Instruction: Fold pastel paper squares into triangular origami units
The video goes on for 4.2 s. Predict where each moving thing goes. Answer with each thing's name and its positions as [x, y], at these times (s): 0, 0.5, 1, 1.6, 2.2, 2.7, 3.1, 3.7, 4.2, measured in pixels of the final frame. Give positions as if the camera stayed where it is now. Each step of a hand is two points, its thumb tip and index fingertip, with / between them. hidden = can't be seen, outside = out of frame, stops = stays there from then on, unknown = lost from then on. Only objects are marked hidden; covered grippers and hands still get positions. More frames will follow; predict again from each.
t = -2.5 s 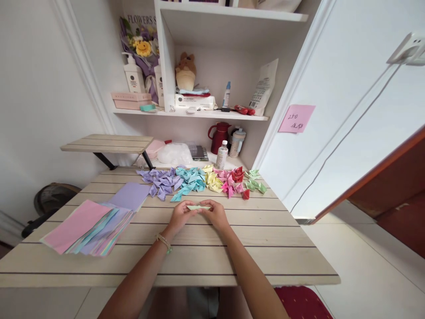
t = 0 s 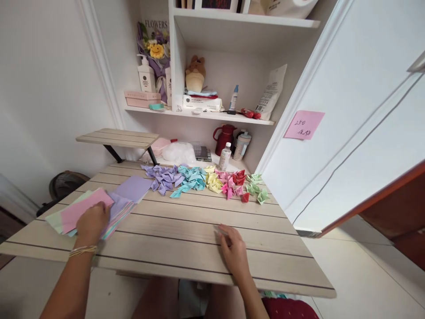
pink paper square: [83, 208] [154, 195] [202, 202] [197, 207] [204, 194] [196, 197] stops
light green paper square: hidden hidden [193, 213] [190, 224] stops
left hand: [112, 205]/[106, 208] [153, 204]/[154, 201] [186, 205]/[184, 204] [185, 205]/[186, 205] [191, 198]/[187, 197] [197, 212]/[196, 204] [195, 206]/[191, 196] [196, 208]/[197, 203] [195, 208]/[196, 203]
right hand: [222, 236]/[219, 228] [204, 228]/[207, 208] unknown

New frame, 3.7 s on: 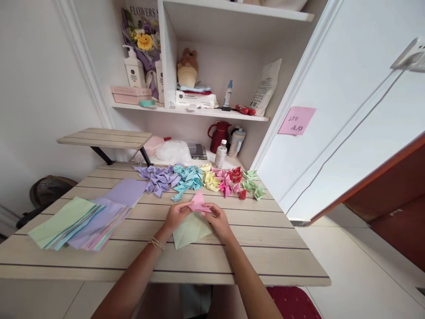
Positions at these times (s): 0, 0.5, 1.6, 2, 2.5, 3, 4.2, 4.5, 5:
pink paper square: [198, 202] [198, 199] [201, 211] [198, 216] [200, 216] [197, 222] [197, 211] stops
left hand: [194, 210]/[195, 204] [194, 210]/[194, 204] [196, 211]/[195, 208] [195, 210]/[196, 205] [197, 209]/[199, 207] [197, 213]/[197, 211] [197, 218]/[197, 208] [195, 210]/[195, 210] [195, 210]/[197, 206]
right hand: [202, 216]/[203, 207] [205, 213]/[205, 209] [207, 212]/[205, 209] [202, 217]/[200, 210] [206, 218]/[199, 208] [201, 222]/[197, 214] [204, 214]/[204, 208] [204, 213]/[203, 212] [202, 215]/[201, 211]

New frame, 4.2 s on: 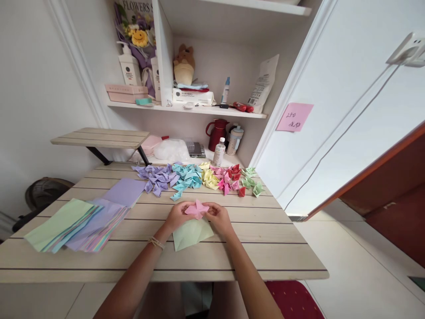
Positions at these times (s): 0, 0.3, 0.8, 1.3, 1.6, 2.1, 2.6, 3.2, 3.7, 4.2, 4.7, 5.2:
left hand: [197, 217]/[196, 206] [194, 208]/[195, 208] [195, 209]/[196, 204] [197, 213]/[201, 205] [196, 210]/[198, 205] [195, 208]/[195, 206] [198, 213]/[197, 207] stops

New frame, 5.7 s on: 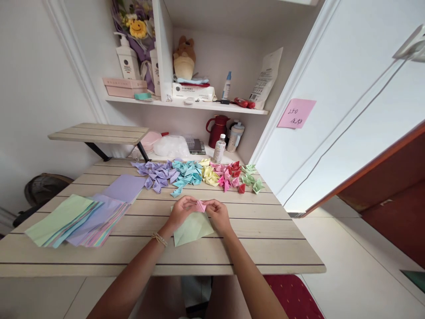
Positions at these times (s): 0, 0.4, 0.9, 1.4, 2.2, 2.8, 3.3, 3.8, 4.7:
pink paper square: [201, 206] [198, 211] [197, 212] [194, 210] [196, 206] [196, 200] [231, 177] hidden hidden
light green paper square: [192, 227] [192, 227] [192, 227] [192, 227] [192, 227] [192, 227] [192, 227] [186, 223] [198, 204]
left hand: [198, 208]/[198, 203] [199, 209]/[201, 205] [197, 209]/[197, 206] [193, 201]/[189, 197] [195, 203]/[193, 205] [192, 199]/[189, 189] [179, 192]/[183, 187] [175, 190]/[179, 189] unknown
right hand: [205, 208]/[202, 206] [202, 208]/[201, 203] [202, 211]/[200, 211] [200, 211]/[198, 213] [197, 210]/[201, 202] [205, 208]/[202, 203] [237, 183]/[235, 179] [200, 218]/[204, 203] [212, 199]/[209, 198]

